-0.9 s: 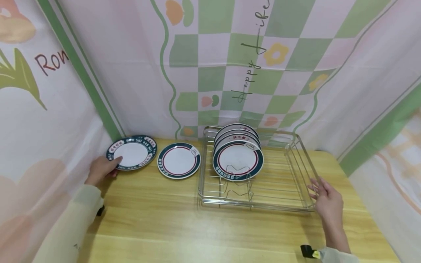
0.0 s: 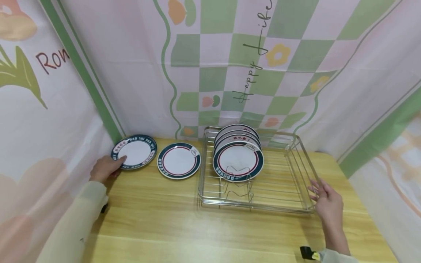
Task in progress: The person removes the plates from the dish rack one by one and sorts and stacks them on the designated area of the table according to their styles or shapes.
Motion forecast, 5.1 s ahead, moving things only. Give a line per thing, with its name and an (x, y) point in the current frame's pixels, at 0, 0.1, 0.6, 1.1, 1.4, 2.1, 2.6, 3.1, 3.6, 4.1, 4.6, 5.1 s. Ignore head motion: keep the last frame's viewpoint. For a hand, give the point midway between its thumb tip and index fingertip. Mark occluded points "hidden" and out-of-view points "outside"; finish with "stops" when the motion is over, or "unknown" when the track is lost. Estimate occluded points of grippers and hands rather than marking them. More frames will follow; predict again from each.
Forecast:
left hand: (130, 165) (130, 165) (131, 164) (128, 164) (128, 163) (152, 136) (185, 132) (218, 134) (230, 144) (241, 146) (249, 147) (247, 150)

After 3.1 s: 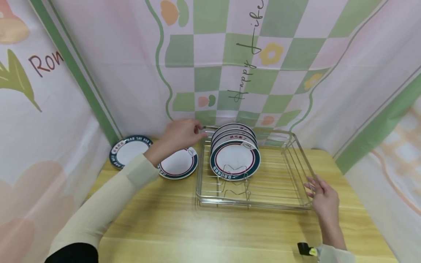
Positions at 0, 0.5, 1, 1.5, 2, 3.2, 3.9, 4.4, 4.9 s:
teal-rimmed plate with red ring: (235, 159) (235, 159) (235, 159) (235, 159) (235, 159) (235, 160) (236, 153) (234, 144) (222, 132)
left hand: (214, 134) (227, 143) (238, 145) (245, 146) (244, 149) (244, 154) (241, 148) (238, 140) (219, 129)

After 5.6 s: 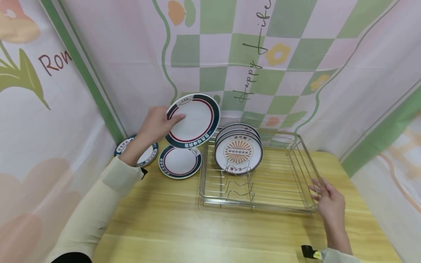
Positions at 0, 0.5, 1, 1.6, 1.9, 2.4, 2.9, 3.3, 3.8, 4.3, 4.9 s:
teal-rimmed plate with red ring: (192, 121) (169, 127) (169, 145) (171, 151) (172, 152) (174, 154) (174, 156) (176, 157) (178, 158) (180, 159) (182, 159)
left hand: (188, 121) (167, 126) (167, 142) (170, 147) (171, 148) (171, 149) (170, 153) (169, 155) (170, 157) (171, 158) (174, 159)

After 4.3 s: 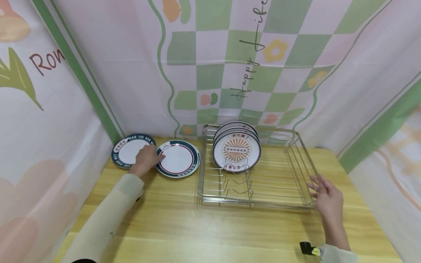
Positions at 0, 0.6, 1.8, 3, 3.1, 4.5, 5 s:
left hand: (169, 157) (172, 159) (173, 150) (224, 135) (227, 135) (241, 150) (241, 151)

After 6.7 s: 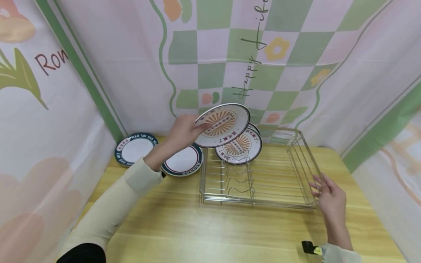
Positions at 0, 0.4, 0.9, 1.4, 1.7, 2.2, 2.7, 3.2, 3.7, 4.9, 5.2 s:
white plate with orange sunburst: (221, 125) (199, 120) (168, 128) (142, 147) (135, 159) (128, 174) (129, 186) (131, 192) (133, 194) (138, 195) (138, 196)
left hand: (222, 123) (200, 120) (166, 134) (139, 157) (133, 168) (126, 183) (126, 192) (129, 196) (128, 195) (131, 193) (132, 196)

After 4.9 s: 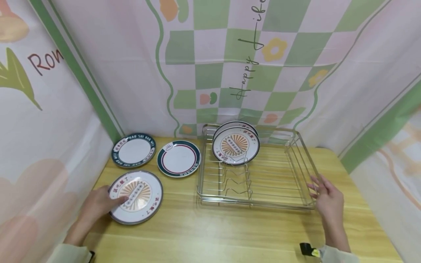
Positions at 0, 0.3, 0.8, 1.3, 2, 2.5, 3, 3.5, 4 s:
left hand: (128, 194) (129, 197) (129, 201) (127, 200) (131, 178) (154, 158) (189, 146) (217, 136) (227, 133)

